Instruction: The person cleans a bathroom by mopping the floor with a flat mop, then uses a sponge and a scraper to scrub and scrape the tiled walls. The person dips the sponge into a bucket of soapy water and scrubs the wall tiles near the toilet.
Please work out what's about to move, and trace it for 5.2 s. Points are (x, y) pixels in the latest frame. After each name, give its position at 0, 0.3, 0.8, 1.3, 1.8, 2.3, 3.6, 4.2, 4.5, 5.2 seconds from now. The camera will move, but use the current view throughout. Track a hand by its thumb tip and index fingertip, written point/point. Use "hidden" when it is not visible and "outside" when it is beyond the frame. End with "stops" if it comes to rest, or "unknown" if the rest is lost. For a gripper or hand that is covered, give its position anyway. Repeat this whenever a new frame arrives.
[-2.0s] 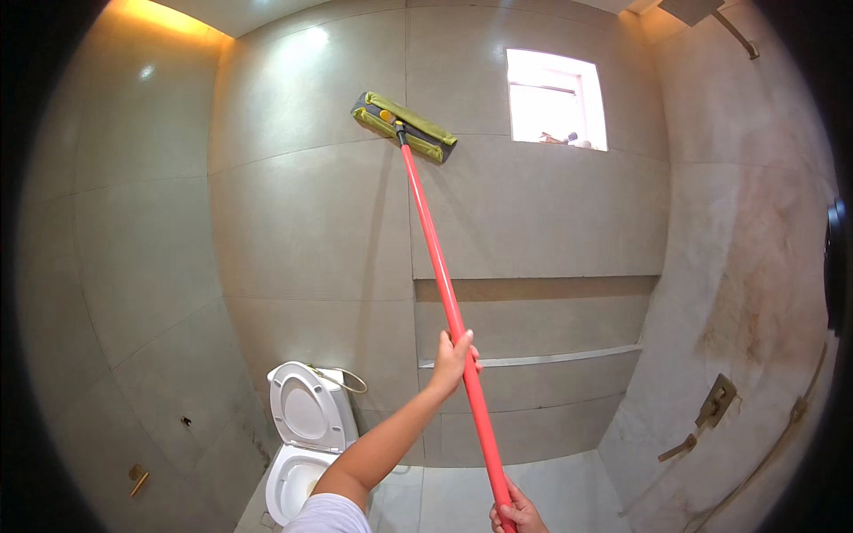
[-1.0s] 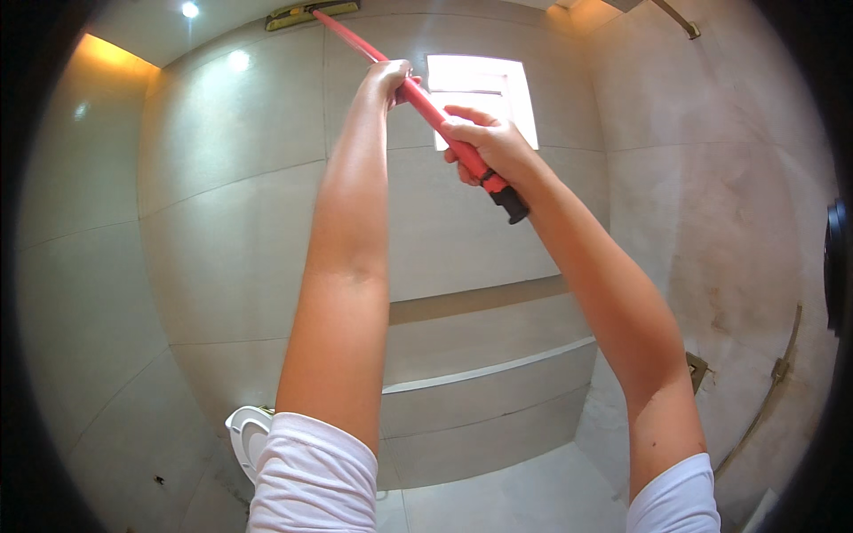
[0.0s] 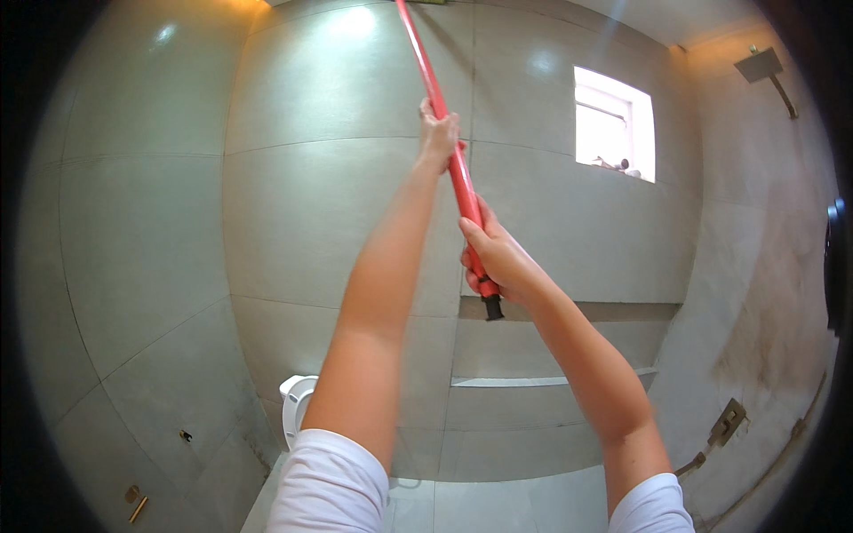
flat mop with red handle: (435, 96) (333, 79) (461, 91) (358, 136) (270, 158) (494, 194) (275, 283) (464, 328) (579, 347) (391, 392)
yellow-green microfiber cloth: outside (296, 12) (312, 20) (328, 28) (245, 62) (441, 36) (243, 145) (406, 151) (539, 175) (319, 245)
left hand: (455, 114)/(430, 98) (357, 83)/(342, 80) (497, 115)/(454, 92) (389, 177)/(361, 154) (296, 162)/(277, 156) (517, 251)/(479, 209) (302, 318)/(296, 319) (510, 392)/(491, 384) (603, 436)/(587, 426) (449, 474)/(436, 470)
right hand: (464, 224)/(470, 204) (355, 158)/(364, 146) (524, 214)/(521, 199) (386, 288)/(401, 259) (305, 267)/(302, 254) (543, 402)/(526, 375) (356, 446)/(332, 455) outside outside outside

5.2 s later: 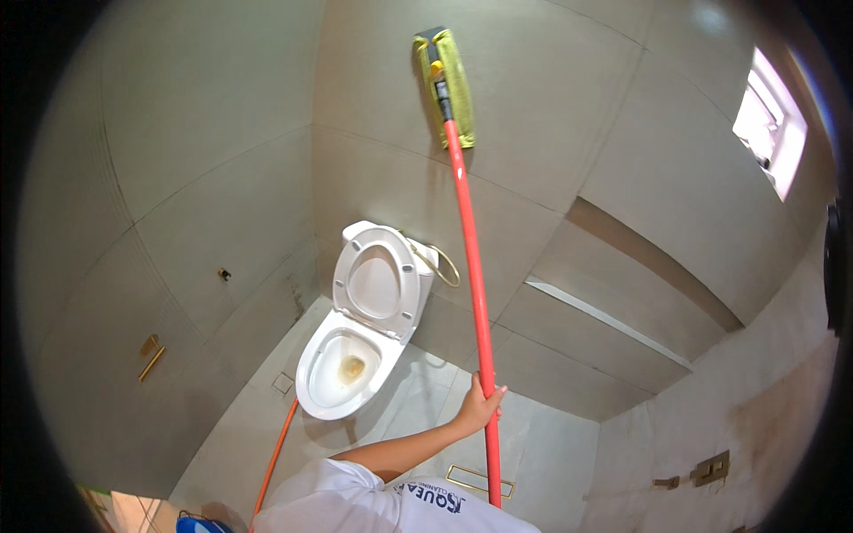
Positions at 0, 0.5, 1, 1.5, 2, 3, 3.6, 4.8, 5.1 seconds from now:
flat mop with red handle: (476, 273) (401, 295) (600, 356) (613, 346) (528, 366) (469, 418) (453, 432) (463, 331) (126, 346)
yellow-green microfiber cloth: (446, 88) (350, 162) (610, 160) (649, 163) (532, 207) (463, 320) (442, 345) (382, 50) hidden
left hand: (504, 388)/(491, 377) (443, 352)/(431, 352) (590, 483)/(579, 468) (622, 425)/(608, 433) (533, 487)/(528, 492) (482, 480)/(479, 485) (470, 459)/(466, 466) (485, 525)/(481, 516) outside
right hand: (476, 478)/(473, 487) (488, 475)/(485, 487) outside outside outside outside outside outside outside

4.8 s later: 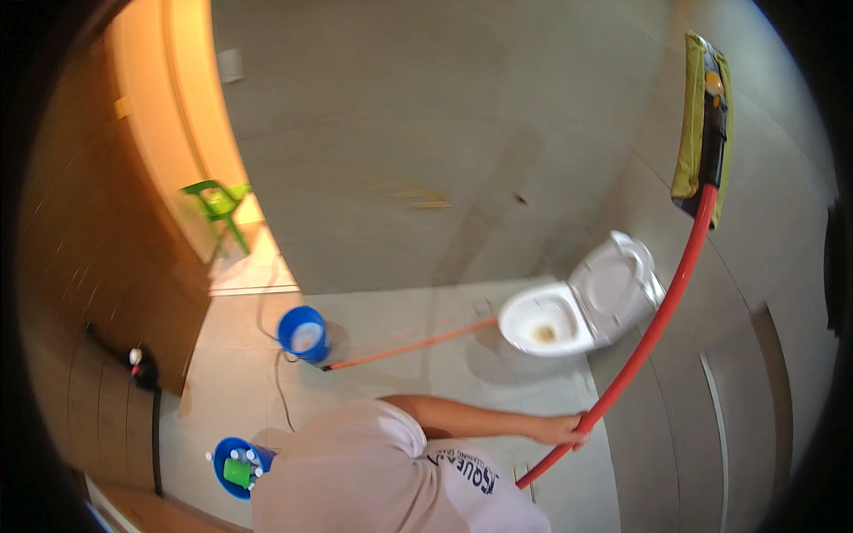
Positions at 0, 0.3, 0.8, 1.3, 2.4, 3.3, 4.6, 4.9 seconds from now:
flat mop with red handle: (673, 293) (491, 160) (303, 113) (300, 193) (247, 369) (299, 301) (328, 292) (345, 291)
yellow-green microfiber cloth: (698, 127) (445, 11) outside (268, 50) (159, 324) hidden (249, 479) (231, 476)
left hand: (586, 437)/(586, 432) (480, 352)/(485, 336) (349, 242)/(329, 237) (349, 319)/(329, 313) (102, 262)/(122, 265) (280, 476)/(289, 487) (227, 477)/(235, 472) (215, 465)/(221, 462)
right hand: (482, 461)/(479, 464) (421, 386)/(423, 390) (363, 345)/(368, 351) (306, 180)/(285, 200) (261, 397)/(264, 394) (294, 326)/(297, 326) (319, 324)/(317, 321) (332, 323)/(329, 318)

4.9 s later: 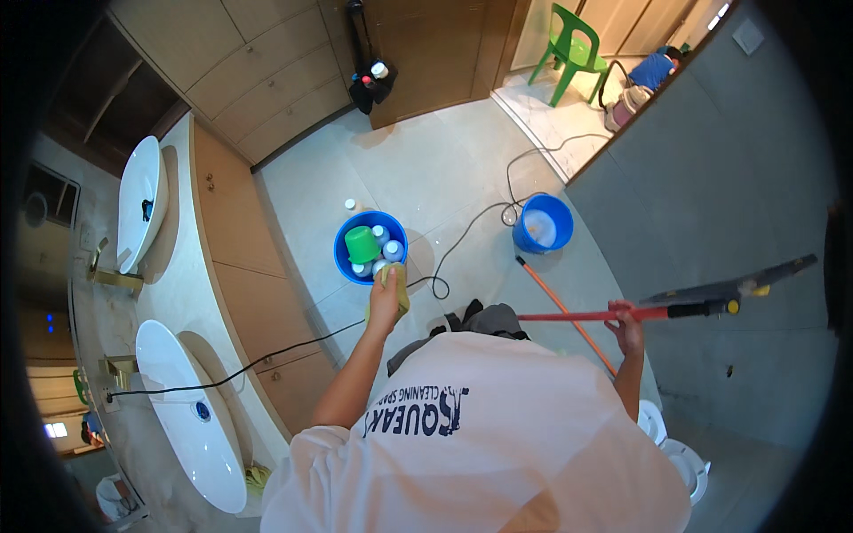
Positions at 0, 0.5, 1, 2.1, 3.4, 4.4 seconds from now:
flat mop with red handle: (653, 313) (637, 208) (600, 106) (566, 141) (389, 171) (390, 229)
yellow-green microfiber cloth: (393, 290) (428, 203) (435, 135) (466, 76) (467, 87) (544, 151)
left hand: (392, 269)/(396, 267) (432, 182)/(423, 188) (428, 118)/(428, 121) (464, 63)/(463, 67) (492, 76)/(495, 85) (560, 146)/(566, 150)
right hand: (619, 312)/(618, 302) (588, 222)/(588, 220) (571, 127)/(573, 125) (549, 131)/(555, 130) (411, 160)/(414, 165) (380, 241)/(391, 252)

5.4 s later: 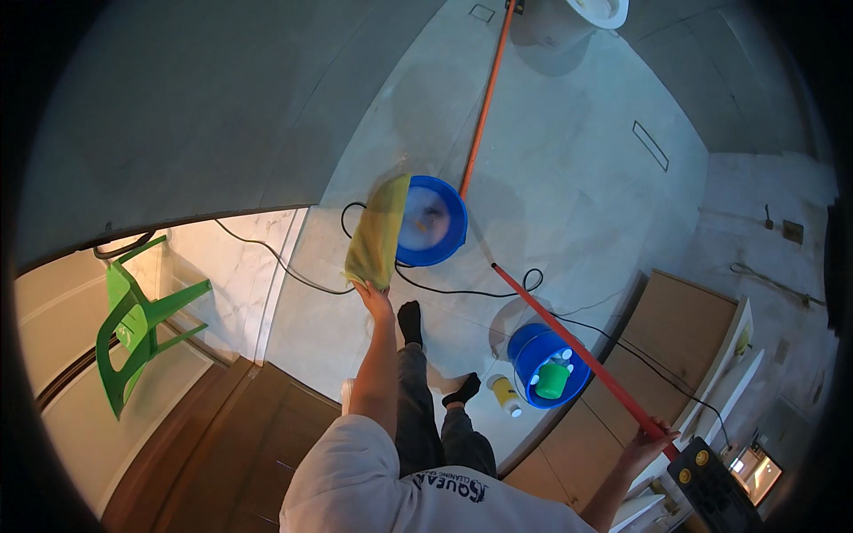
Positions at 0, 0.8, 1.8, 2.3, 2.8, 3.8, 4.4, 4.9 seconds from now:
flat mop with red handle: (620, 393) (619, 395) (619, 386) (621, 382) (621, 378) (653, 433) (673, 432) (735, 262)
yellow-green microfiber cloth: (377, 233) (334, 173) (398, 230) (386, 210) stops
left hand: (369, 281)/(352, 276) (340, 195)/(312, 193) (417, 265)/(389, 256) (392, 214)/(371, 218) (409, 264)/(401, 260) (561, 410)/(573, 366) (518, 422)/(517, 393) (555, 361)/(535, 359)
right hand: (678, 436)/(664, 424) (676, 437)/(662, 426) (682, 433)/(666, 423) (688, 428)/(672, 420) (688, 414)/(673, 408) (697, 432)/(682, 429) (786, 419)/(780, 418) (805, 236)/(789, 204)

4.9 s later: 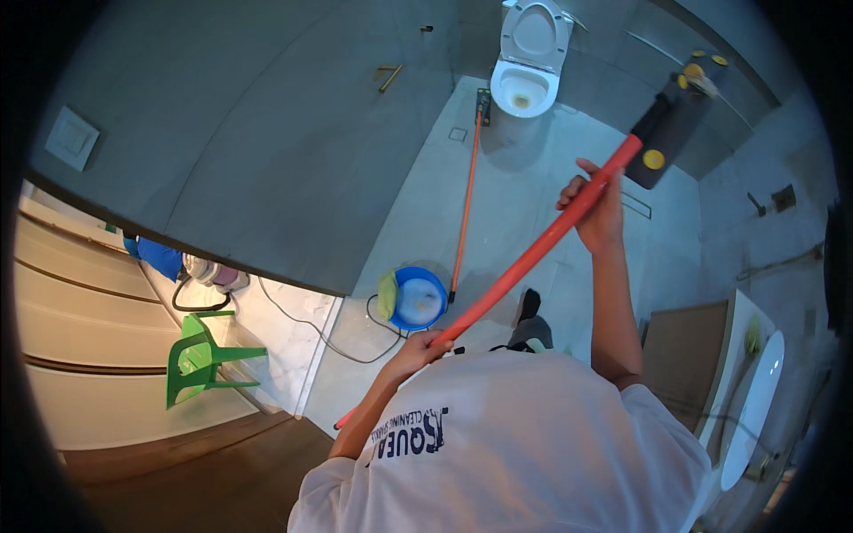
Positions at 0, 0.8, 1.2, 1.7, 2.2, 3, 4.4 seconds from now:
flat mop with red handle: (553, 236) (463, 160) (458, 129) (468, 135) (483, 141) (478, 144) (479, 192)
white toilet lid with seat: (534, 32) (534, 32) (534, 32) (537, 34) (526, 42) (523, 87) (518, 89)
left hand: (450, 345)/(445, 351) (488, 242)/(487, 261) (481, 181)/(484, 199) (506, 177)/(513, 197) (534, 163)/(545, 178) (505, 170)/(506, 186) (485, 191)/(479, 192)
right hand: (616, 172)/(576, 164) (564, 127)/(556, 132) (566, 82)/(564, 85) (549, 13)/(554, 2) (545, 49)/(542, 42) (543, 135)/(530, 125) (555, 118)/(536, 115)

